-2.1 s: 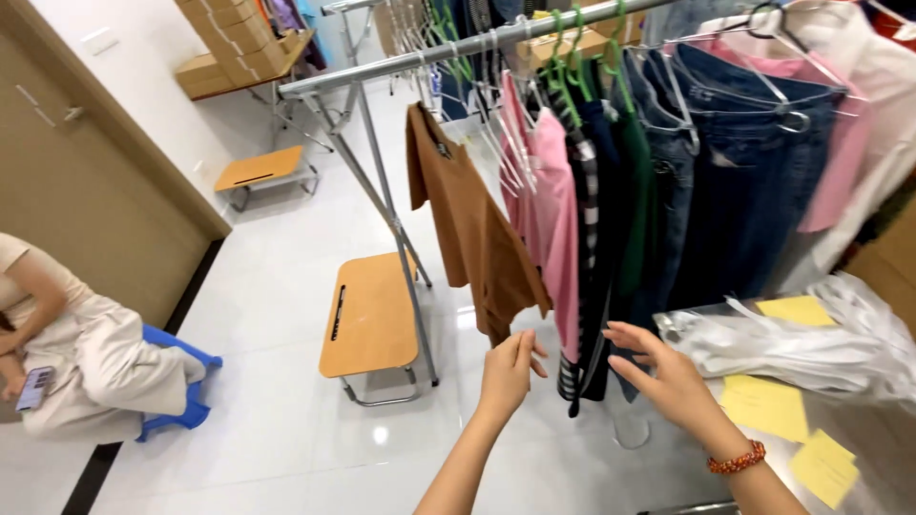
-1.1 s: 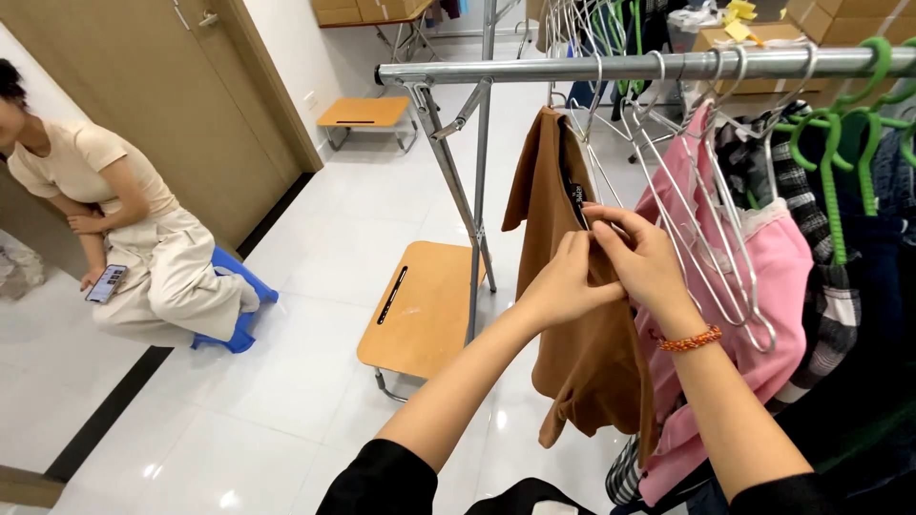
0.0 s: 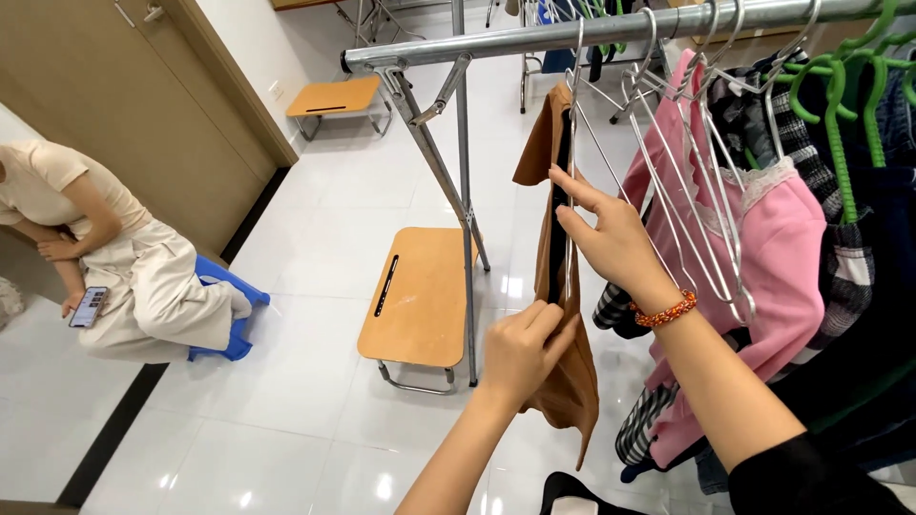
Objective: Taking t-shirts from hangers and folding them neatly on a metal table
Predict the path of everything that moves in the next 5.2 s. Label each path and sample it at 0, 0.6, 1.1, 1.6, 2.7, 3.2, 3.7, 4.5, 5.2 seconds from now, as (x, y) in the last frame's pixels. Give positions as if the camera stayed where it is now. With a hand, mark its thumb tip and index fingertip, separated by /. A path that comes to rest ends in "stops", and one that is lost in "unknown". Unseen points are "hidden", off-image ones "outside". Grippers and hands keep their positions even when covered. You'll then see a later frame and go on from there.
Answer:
brown t-shirt: (561, 286) (564, 367) (537, 392) (511, 382) outside outside outside outside outside
silver wire hanger: (575, 164) (595, 194) (573, 184) (573, 184) hidden hidden hidden hidden hidden
left hand: (574, 320)/(556, 331) (565, 288)/(558, 303) (531, 309)/(521, 334) (489, 334)/(482, 340) (427, 507)/(400, 492) outside outside unknown
right hand: (567, 216)/(553, 171) (696, 240)/(631, 204) (646, 313)/(662, 264) (502, 334)/(491, 325) outside outside outside outside unknown

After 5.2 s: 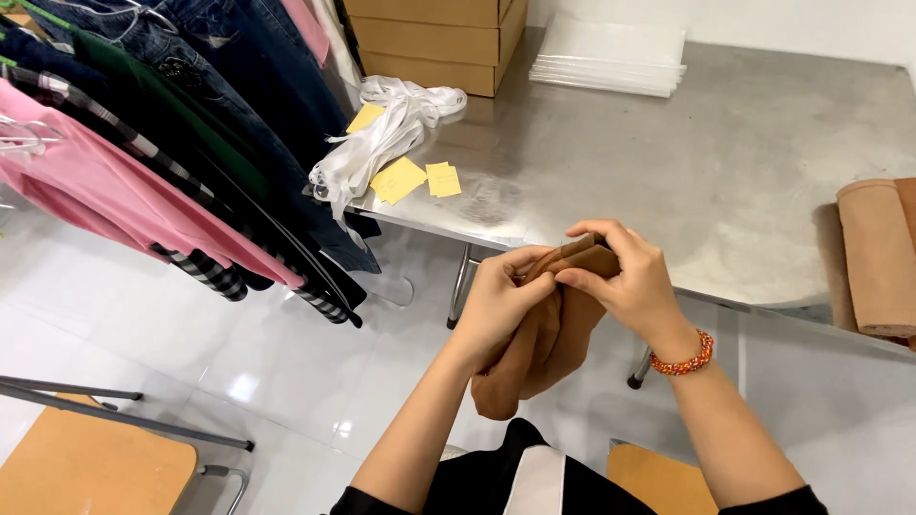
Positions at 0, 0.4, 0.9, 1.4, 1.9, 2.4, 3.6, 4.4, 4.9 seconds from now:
brown t-shirt: (544, 332) (559, 317) (588, 292) (588, 321) (599, 326) (627, 292) (643, 306) (550, 288) (540, 298)
left hand: (554, 279)/(574, 253) (519, 293)/(513, 280) (498, 250)/(502, 237) (601, 298)/(520, 245) (533, 341)/(533, 293) (554, 361)/(545, 368) (549, 358)/(556, 357) (396, 293)/(402, 287) (408, 312)/(414, 307)
right hand: (557, 272)/(571, 233) (561, 253)/(576, 229) (616, 208)/(645, 188) (562, 247)/(576, 208) (602, 237)/(622, 211) (644, 204)/(655, 192) (670, 219)/(685, 198) (650, 236)/(666, 227) (665, 246)/(665, 237)

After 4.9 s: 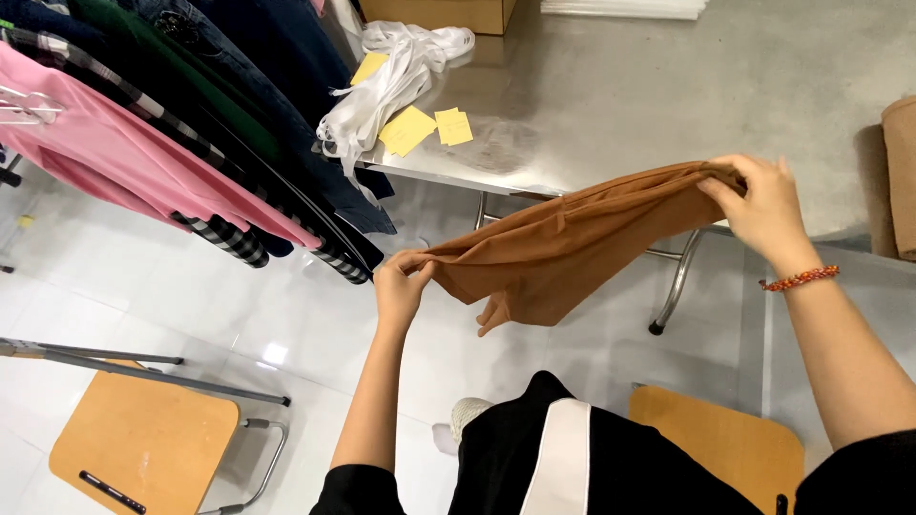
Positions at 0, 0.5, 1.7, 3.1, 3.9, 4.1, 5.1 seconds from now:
brown t-shirt: (565, 243) (577, 256) (567, 269) (639, 262) (678, 133) (695, 109) (779, 92)
left hand: (430, 265)/(436, 259) (440, 285)/(445, 282) (435, 295)/(434, 301) (477, 250)/(479, 248) (503, 124)/(503, 121) (520, 91)/(521, 89) (627, 47)/(627, 47)
right hand: (701, 180)/(702, 171) (706, 188)/(706, 174) (704, 211)/(688, 203) (767, 209)/(793, 206) (825, 64)/(864, 45) (845, 26)/(882, 8) outside/(857, 6)

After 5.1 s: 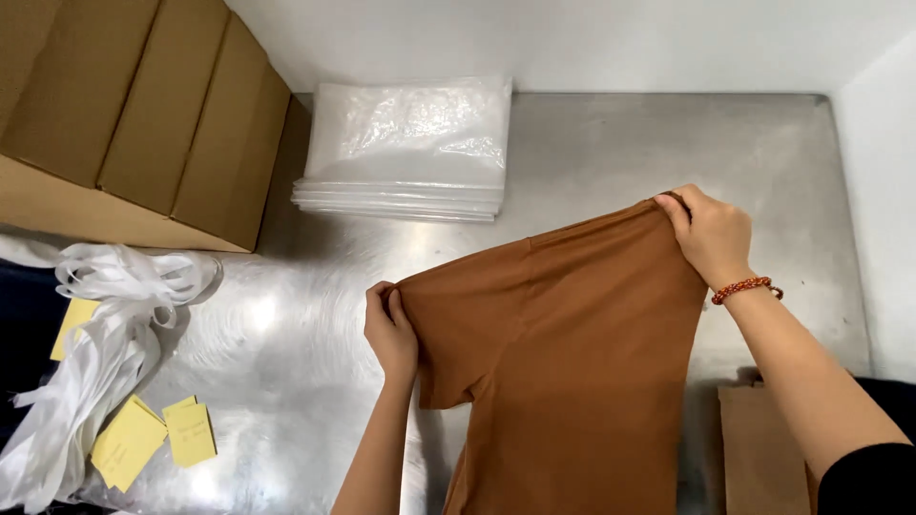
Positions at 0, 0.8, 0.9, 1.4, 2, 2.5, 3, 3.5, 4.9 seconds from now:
brown t-shirt: (580, 365) (563, 349) (560, 349) (557, 341) (559, 357) (554, 368) (548, 385) (549, 394) (572, 388)
left hand: (391, 293)/(393, 287) (430, 328)/(405, 296) (437, 332)/(403, 288) (426, 340)/(405, 290) (426, 346)/(409, 296) (420, 350)/(402, 295) (418, 359)/(399, 299) (427, 350)/(401, 291) (477, 382)/(472, 348)
right hand: (658, 197)/(671, 208) (514, 233)/(526, 223) (512, 233)/(528, 222) (517, 213)/(533, 192) (503, 236)/(524, 202) (444, 294)/(475, 259) (465, 279)/(482, 250) (469, 353)/(462, 333) (557, 367)/(582, 321)

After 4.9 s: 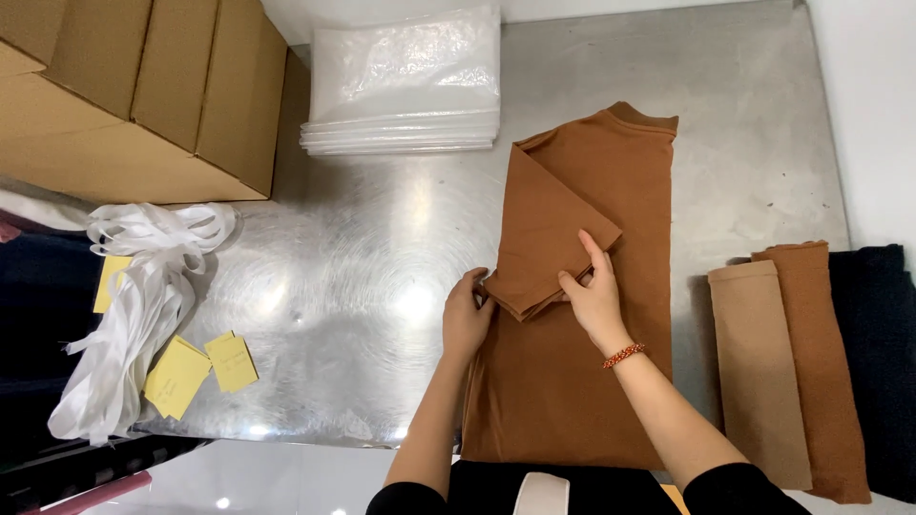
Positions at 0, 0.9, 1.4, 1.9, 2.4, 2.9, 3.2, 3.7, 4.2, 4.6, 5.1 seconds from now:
brown t-shirt: (580, 293) (586, 255) (585, 251) (587, 263) (588, 276) (582, 280) (583, 294) (579, 300) (578, 318) (580, 333) (584, 329)
left hand: (492, 300)/(485, 270) (533, 161)/(529, 151) (520, 164)/(525, 150) (515, 168)/(525, 160) (541, 178)/(526, 174) (522, 188)/(524, 186) (521, 217)/(518, 217) (528, 215)/(527, 182) (523, 224)/(534, 213) (526, 247)/(530, 232) (518, 257)/(521, 230)
right hand: (565, 275)/(585, 232) (646, 140)/(675, 123) (653, 139)/(657, 129) (663, 189)/(657, 180) (652, 187)/(665, 170) (662, 210)/(665, 199) (663, 244)/(656, 231) (650, 228)/(649, 200) (664, 242)/(663, 223) (655, 258)/(660, 249) (642, 276)/(650, 255)

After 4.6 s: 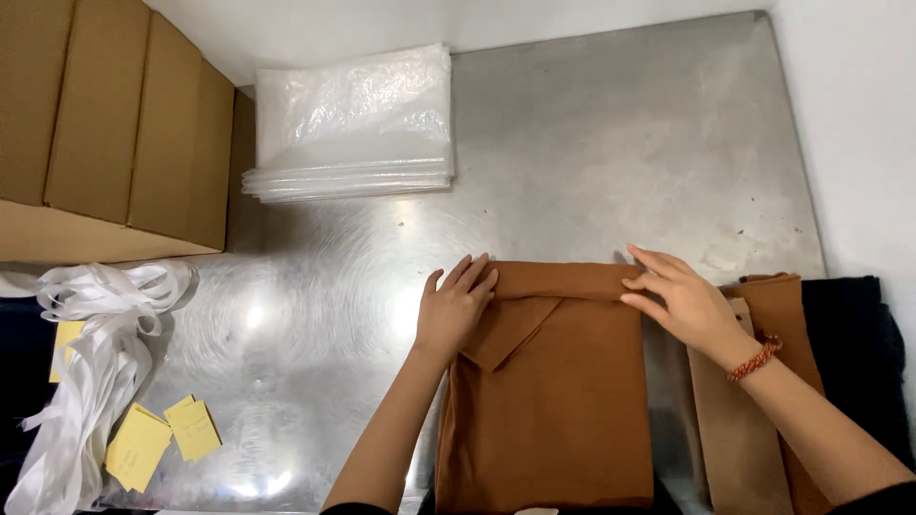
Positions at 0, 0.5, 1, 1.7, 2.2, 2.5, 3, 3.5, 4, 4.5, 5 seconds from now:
brown t-shirt: (551, 383) (558, 374) (550, 316) (553, 340) (551, 364) (550, 388) (552, 403) (552, 411) (552, 428) (546, 446) (539, 447)
left hand: (490, 293)/(494, 275) (485, 301)/(487, 271) (478, 202)/(476, 201) (468, 228)/(465, 181) (457, 258)/(466, 238) (457, 298)/(464, 283) (465, 301)/(465, 307) (463, 322)/(458, 282) (468, 371)/(461, 353) (457, 400)/(459, 394) (452, 420)/(458, 416)
right hand: (624, 301)/(630, 289) (614, 315)/(622, 289) (619, 211)/(625, 203) (609, 228)/(617, 197) (625, 271)/(625, 252) (626, 310)/(627, 292) (582, 294)/(596, 265) (603, 314)/(612, 292) (636, 367)/(631, 364) (553, 377)/(573, 335) (555, 392)/(577, 364)

